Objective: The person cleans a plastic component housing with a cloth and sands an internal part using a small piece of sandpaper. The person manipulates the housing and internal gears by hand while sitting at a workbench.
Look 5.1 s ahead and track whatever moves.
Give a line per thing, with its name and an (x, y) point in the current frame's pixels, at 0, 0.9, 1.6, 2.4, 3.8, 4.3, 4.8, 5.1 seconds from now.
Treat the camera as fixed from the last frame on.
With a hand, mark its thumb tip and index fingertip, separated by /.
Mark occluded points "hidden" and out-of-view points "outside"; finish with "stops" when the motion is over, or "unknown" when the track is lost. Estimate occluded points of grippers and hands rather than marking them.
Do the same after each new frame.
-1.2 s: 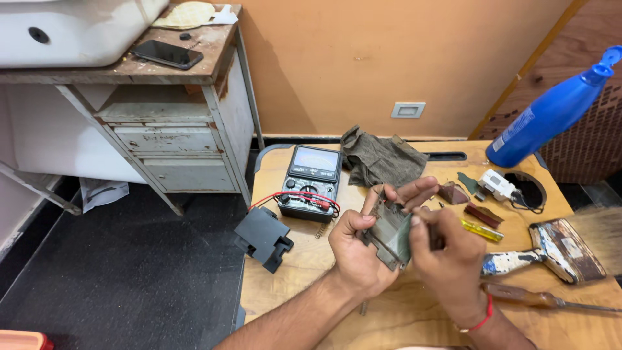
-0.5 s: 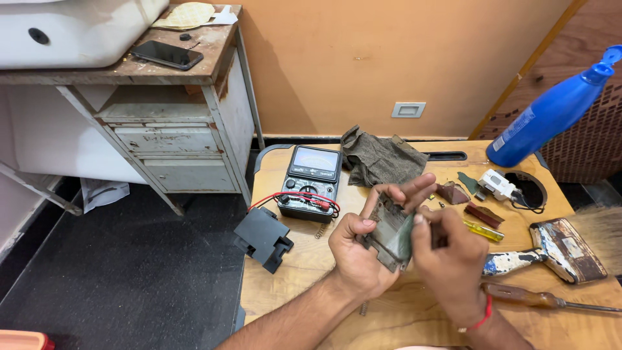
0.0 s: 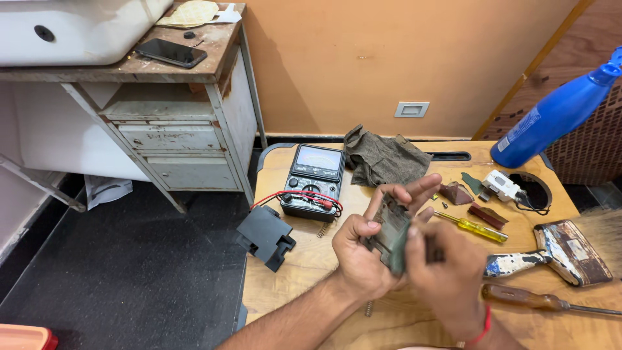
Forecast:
small green sandpaper piece: (398, 255) (409, 232) (407, 239) (393, 257) (397, 252) (410, 239) (396, 259) (401, 251)
right hand: (413, 229)/(418, 230) (419, 215)/(425, 217) (419, 220)/(425, 221) (408, 237)/(413, 232) (409, 230)/(416, 229) (424, 216)/(429, 218) (411, 236)/(418, 234) (415, 230)/(420, 230)

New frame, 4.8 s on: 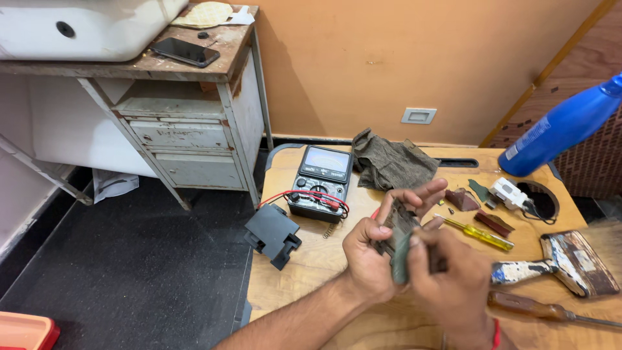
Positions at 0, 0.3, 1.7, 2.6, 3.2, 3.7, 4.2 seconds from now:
small green sandpaper piece: (400, 261) (406, 253) (411, 245) (409, 245) (400, 257) (415, 238) (405, 249)
right hand: (417, 238)/(423, 236) (420, 232)/(426, 232) (425, 223)/(432, 227) (424, 224)/(429, 228) (415, 234)/(420, 231) (427, 219)/(433, 226) (418, 230)/(426, 230)

